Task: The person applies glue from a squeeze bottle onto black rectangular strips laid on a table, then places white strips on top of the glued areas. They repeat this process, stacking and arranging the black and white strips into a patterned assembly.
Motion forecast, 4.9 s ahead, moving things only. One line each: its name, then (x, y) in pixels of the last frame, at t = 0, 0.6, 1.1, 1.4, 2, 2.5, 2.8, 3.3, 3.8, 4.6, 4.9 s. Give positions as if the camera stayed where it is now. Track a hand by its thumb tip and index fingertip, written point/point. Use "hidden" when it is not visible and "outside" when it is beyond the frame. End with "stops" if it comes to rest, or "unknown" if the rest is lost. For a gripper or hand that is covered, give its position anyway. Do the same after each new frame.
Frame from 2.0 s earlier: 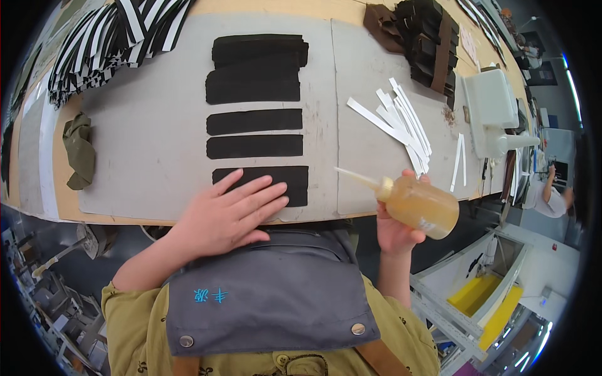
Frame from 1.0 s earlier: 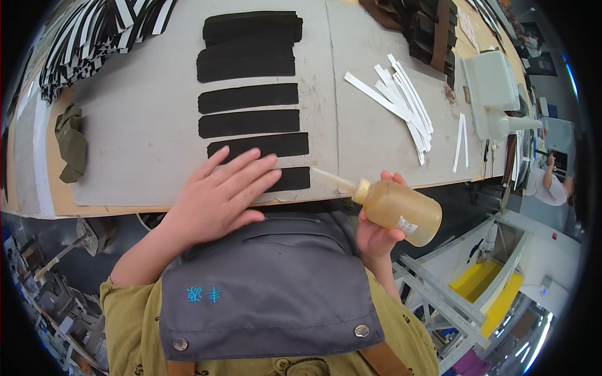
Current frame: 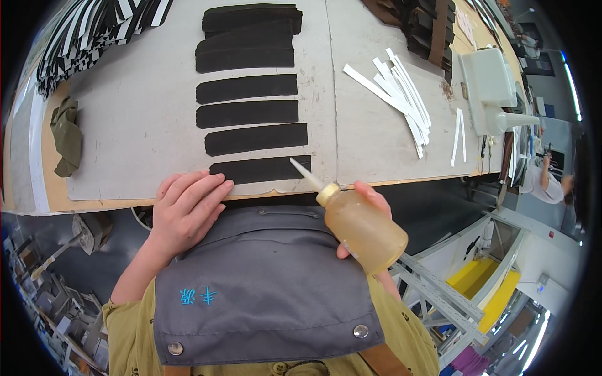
glue squeeze bottle: (364, 229) (371, 226) (344, 227) (317, 226) (346, 228) (382, 230) (365, 229) (316, 224) (385, 183) (362, 203) (334, 203)
right hand: (329, 266)/(372, 191) (337, 262)/(375, 189) (309, 257)/(339, 188) (291, 260)/(302, 190) (319, 269)/(338, 191) (347, 261)/(385, 194) (332, 260)/(362, 192) (290, 255)/(298, 185) (374, 219)/(390, 139) (320, 236)/(367, 163) (296, 240)/(330, 160)

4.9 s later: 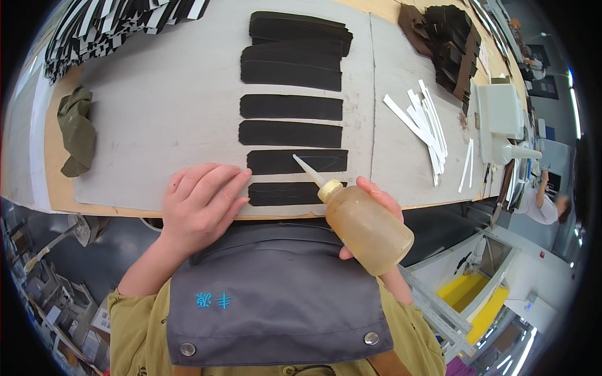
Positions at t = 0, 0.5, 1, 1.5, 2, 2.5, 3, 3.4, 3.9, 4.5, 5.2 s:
glue squeeze bottle: (368, 228) (337, 234) (402, 233) (374, 228) (342, 224) (414, 205) (394, 209) (363, 205) (336, 214) (406, 215) (336, 201)
left hand: (237, 195)/(246, 173) (239, 197)/(248, 172) (233, 194)/(245, 175) (236, 195)/(246, 175) (238, 199)/(248, 176) (228, 179)/(237, 143) (229, 177)/(238, 147) (231, 180)/(241, 148) (231, 181)/(241, 149) (226, 178)/(237, 153) (233, 179)/(240, 153)
right hand: (328, 260)/(368, 188) (304, 265)/(329, 197) (361, 259)/(408, 198) (336, 261)/(374, 189) (309, 265)/(333, 178) (396, 227)/(421, 170) (351, 241)/(401, 172) (317, 241)/(364, 163) (299, 251)/(332, 169) (363, 244)/(412, 179) (299, 249)/(326, 154)

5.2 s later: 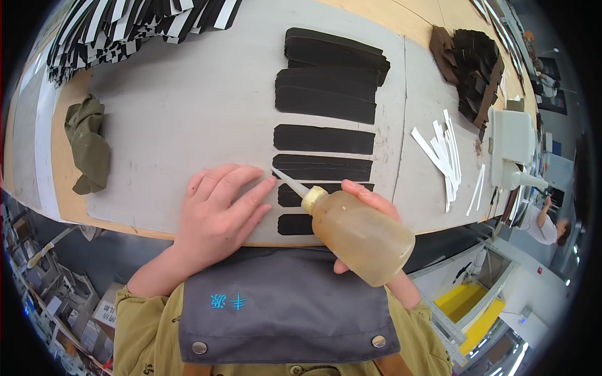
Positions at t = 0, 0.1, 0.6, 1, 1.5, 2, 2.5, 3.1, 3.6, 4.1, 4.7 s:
glue squeeze bottle: (361, 236) (378, 228) (433, 215) (419, 217) (392, 215) (348, 221) (385, 222) (403, 211) (426, 216) (389, 208) (362, 226)
left hand: (259, 205)/(269, 181) (259, 205)/(269, 179) (251, 184)/(265, 152) (251, 183)/(264, 151) (256, 186)/(268, 153) (257, 184)/(270, 152) stops
right hand: (323, 276)/(356, 191) (349, 279)/(378, 179) (421, 234)/(438, 181) (390, 238)/(428, 181) (344, 249)/(395, 174) (305, 249)/(345, 173) (336, 243)/(389, 180) (363, 244)/(403, 166) (400, 236)/(433, 180) (349, 243)/(391, 165) (322, 247)/(368, 181)

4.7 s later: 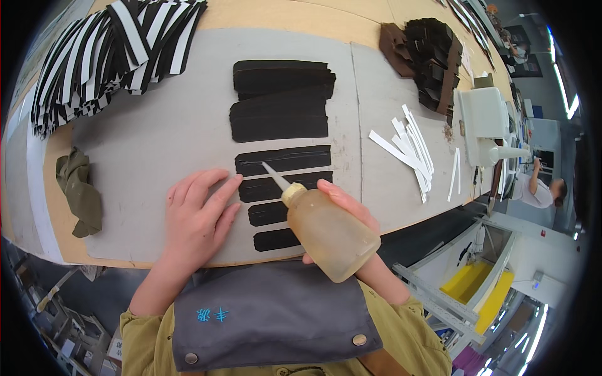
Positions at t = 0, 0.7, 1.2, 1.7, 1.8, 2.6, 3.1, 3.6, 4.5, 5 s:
glue squeeze bottle: (331, 233) (317, 229) (451, 172) stops
narrow white strip: (395, 151) (395, 151) (395, 151) (395, 151) (395, 151) (394, 148) (333, 215) (415, 219) (273, 235) (274, 236)
left hand: (229, 205)/(236, 178) (225, 203)/(233, 177) (218, 201)/(224, 173) (204, 195)/(209, 171) (202, 195)/(207, 172) (272, 226)/(282, 199) (365, 241)/(360, 250) (288, 262)/(298, 253) (248, 255)/(258, 248) (246, 255)/(256, 243)
right hand: (298, 258)/(328, 191) (289, 255)/(316, 186) (473, 179)/(451, 155) (430, 159)/(445, 145) (411, 161)/(420, 149) (389, 193)/(394, 190) (366, 232)/(363, 221) (395, 229)/(387, 232) (281, 235)/(287, 233) (280, 234)/(288, 233)

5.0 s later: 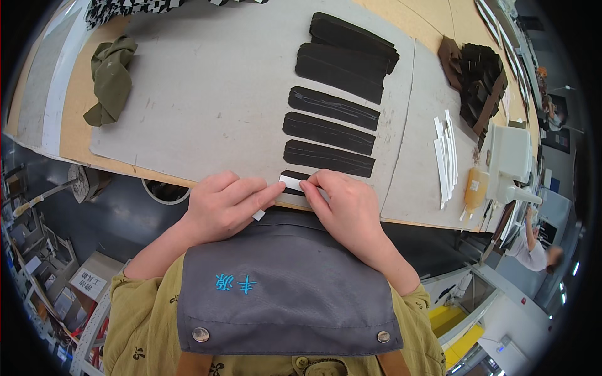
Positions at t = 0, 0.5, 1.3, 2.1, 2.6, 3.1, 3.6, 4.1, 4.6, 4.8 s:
narrow white strip: (298, 185) (320, 189) (317, 186) (329, 186) (328, 186) (321, 186) (305, 182) (299, 180) (316, 186) (316, 186)
narrow white strip: (259, 215) (256, 212) (253, 212) (316, 212) (314, 211) (273, 228) (261, 218) (257, 214) (246, 220) (248, 221)
narrow white strip: hidden hidden hidden hidden hidden hidden hidden hidden (447, 173) (439, 159)
left hand: (261, 199)/(278, 186) (254, 192)/(278, 183) (254, 192)/(276, 183) (319, 210)/(341, 192) (319, 208)/(339, 190) (282, 214)/(297, 200) (263, 202)/(280, 191) (253, 197)/(277, 190) (249, 195)/(270, 187) (248, 197)/(271, 189)
right hand: (305, 185)/(313, 188) (339, 192)/(349, 194) (340, 185)/(355, 192) (352, 217)/(359, 202) (353, 215)/(359, 201) (339, 217)/(345, 200) (298, 219)/(294, 186) (296, 215)/(290, 181) (385, 173)/(401, 159) (428, 167)/(438, 164)

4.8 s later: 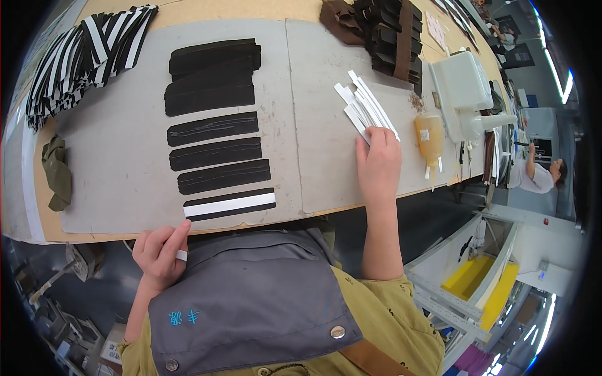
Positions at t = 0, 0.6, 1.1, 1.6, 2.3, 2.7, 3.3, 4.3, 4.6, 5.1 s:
narrow white strip: (182, 255) (180, 256) (201, 246) (183, 232) (185, 230) (185, 230) (182, 225) (211, 220) (230, 210) (232, 207)
narrow white strip: (367, 120) (372, 125) (238, 232) (201, 190) (202, 183) (202, 183) (221, 181) (224, 176) (238, 176) (240, 173)
narrow white strip: (358, 126) (356, 139) (356, 139) (356, 139) (356, 139) (356, 139) (356, 139) (356, 139) (356, 139) (355, 130)
left hand: (180, 234)/(187, 222) (177, 240)/(186, 222) (227, 238)/(224, 226) (188, 213)/(186, 199) (188, 214)/(187, 196) (188, 214)/(187, 196) (182, 207)/(185, 187) (213, 203)/(219, 184) (232, 203)/(243, 177) (234, 202)/(242, 178)
right hand: (357, 139)/(366, 132) (372, 134)/(376, 132) (258, 230)/(255, 227) (218, 192)/(229, 191) (218, 179)/(231, 179) (219, 180)/(231, 180) (245, 177)/(258, 174) (290, 175)/(300, 169) (278, 201)/(273, 173) (361, 145)/(367, 140)

